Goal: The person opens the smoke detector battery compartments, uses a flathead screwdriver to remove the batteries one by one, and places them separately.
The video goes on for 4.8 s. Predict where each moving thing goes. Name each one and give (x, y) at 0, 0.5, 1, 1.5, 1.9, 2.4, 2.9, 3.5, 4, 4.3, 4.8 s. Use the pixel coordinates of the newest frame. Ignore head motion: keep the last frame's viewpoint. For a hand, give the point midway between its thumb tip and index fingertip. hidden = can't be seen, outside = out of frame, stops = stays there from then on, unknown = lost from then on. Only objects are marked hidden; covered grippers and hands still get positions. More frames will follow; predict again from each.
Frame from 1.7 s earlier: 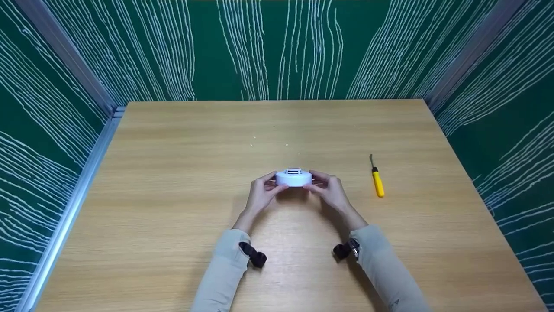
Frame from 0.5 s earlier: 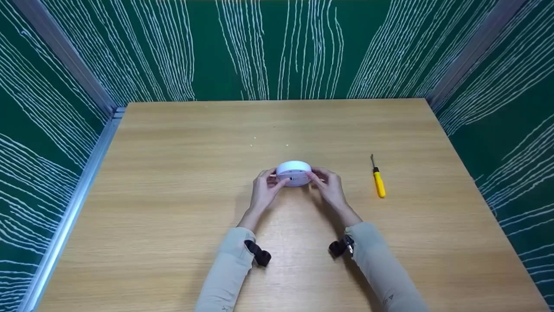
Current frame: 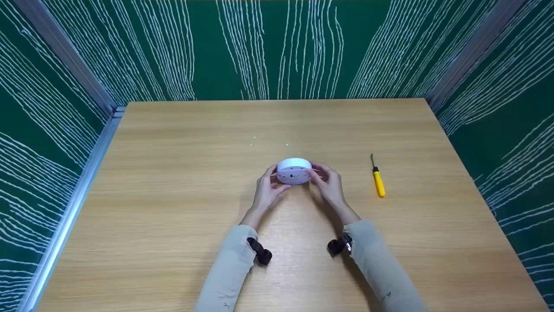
white round smoke detector: (294, 172) (295, 173) (295, 177) (294, 179) (293, 182) stops
left hand: (295, 173) (294, 176) (292, 178) (291, 181) (291, 184) (291, 185) (290, 185) (289, 179) stops
right hand: (320, 166) (321, 165) (321, 167) (316, 175) (315, 180) (314, 182) (314, 182) (314, 175) stops

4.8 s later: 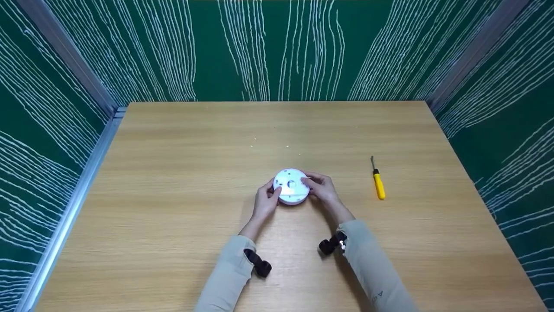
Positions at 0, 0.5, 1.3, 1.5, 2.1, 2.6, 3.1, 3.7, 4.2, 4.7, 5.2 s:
right hand: (313, 174) (313, 174) (312, 173) (313, 174) (309, 176) (303, 181) stops

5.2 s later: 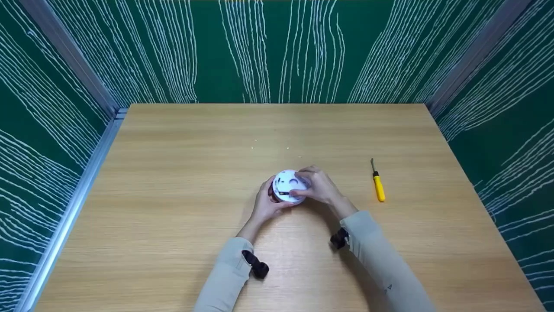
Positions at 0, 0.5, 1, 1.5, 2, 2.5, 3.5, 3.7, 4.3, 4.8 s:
white oval mounting plate: (293, 182) (303, 183) (320, 184) (331, 189) (333, 194) (330, 200) stops
right hand: (304, 182) (313, 183) (330, 184) (341, 189) (343, 194) (342, 197) (360, 193) (366, 193) (384, 192) (392, 190)

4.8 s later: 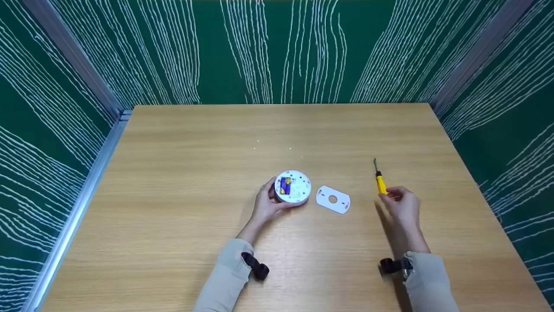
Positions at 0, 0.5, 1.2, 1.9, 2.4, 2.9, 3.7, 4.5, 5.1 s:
yellow-handled flathead screwdriver: (381, 182) (381, 182) (381, 182) (382, 183) (382, 182) (382, 181) (371, 183) (351, 181) (334, 175)
left hand: (295, 189) (290, 189) (292, 194) (292, 192) (291, 190) (289, 187) (286, 180) stops
right hand: (395, 190) (400, 190) (395, 193) (396, 194) (399, 190) (404, 185) (399, 181) (380, 177) (361, 169)

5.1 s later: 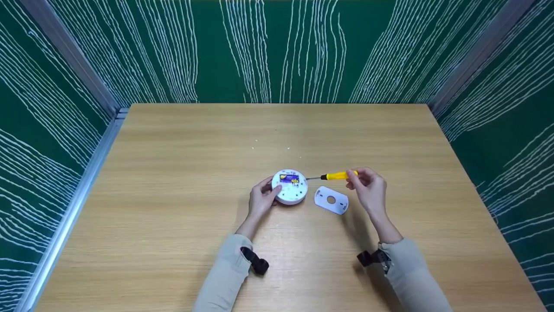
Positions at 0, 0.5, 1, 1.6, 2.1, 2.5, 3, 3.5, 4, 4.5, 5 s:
yellow-handled flathead screwdriver: (333, 176) (326, 173) (322, 172) (317, 170) (313, 167) (315, 168) (318, 169) (321, 170) (325, 172) (328, 176) (330, 179)
right hand: (359, 171) (351, 167) (344, 164) (335, 159) (329, 157) (332, 157) (338, 158) (345, 159) (352, 163) (356, 169) (356, 174)

